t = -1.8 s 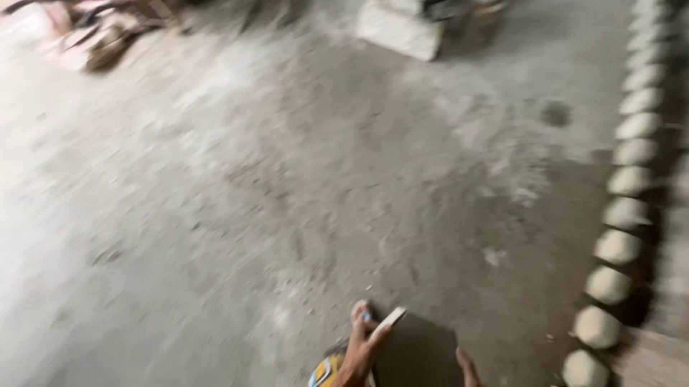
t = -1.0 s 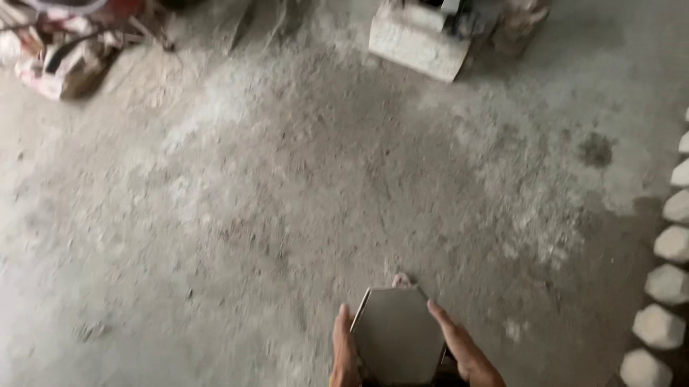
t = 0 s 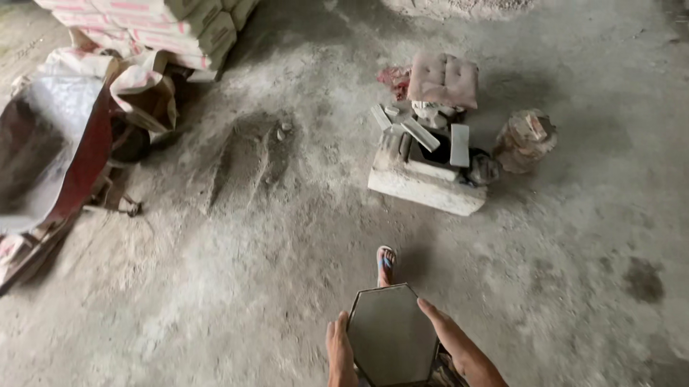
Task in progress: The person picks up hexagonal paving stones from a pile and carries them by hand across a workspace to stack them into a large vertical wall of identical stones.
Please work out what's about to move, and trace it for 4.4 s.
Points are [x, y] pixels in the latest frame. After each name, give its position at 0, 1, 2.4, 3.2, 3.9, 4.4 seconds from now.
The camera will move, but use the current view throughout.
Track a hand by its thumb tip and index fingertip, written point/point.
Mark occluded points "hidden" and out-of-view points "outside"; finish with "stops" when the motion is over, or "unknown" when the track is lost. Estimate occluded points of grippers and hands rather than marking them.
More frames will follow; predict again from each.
gray hexagonal paving stone: [392, 334] [310, 13] outside outside outside outside
left hand: [340, 311]/[347, 324] [281, 11]/[287, 23] outside outside outside outside
right hand: [418, 294]/[422, 302] outside/[334, 6] outside outside outside outside

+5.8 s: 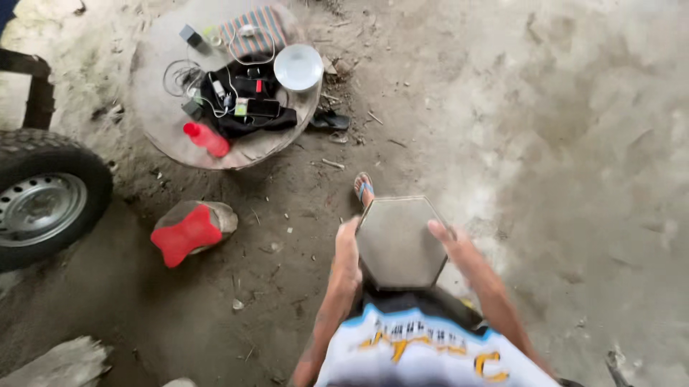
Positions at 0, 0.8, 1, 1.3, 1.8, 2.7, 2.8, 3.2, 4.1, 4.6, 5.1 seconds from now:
gray hexagonal paving stone: [402, 242] outside outside outside outside outside outside outside outside outside hidden
left hand: [357, 219]/[358, 228] outside outside outside outside outside outside outside outside outside unknown
right hand: [436, 220]/[445, 228] outside outside outside outside outside outside outside outside outside unknown

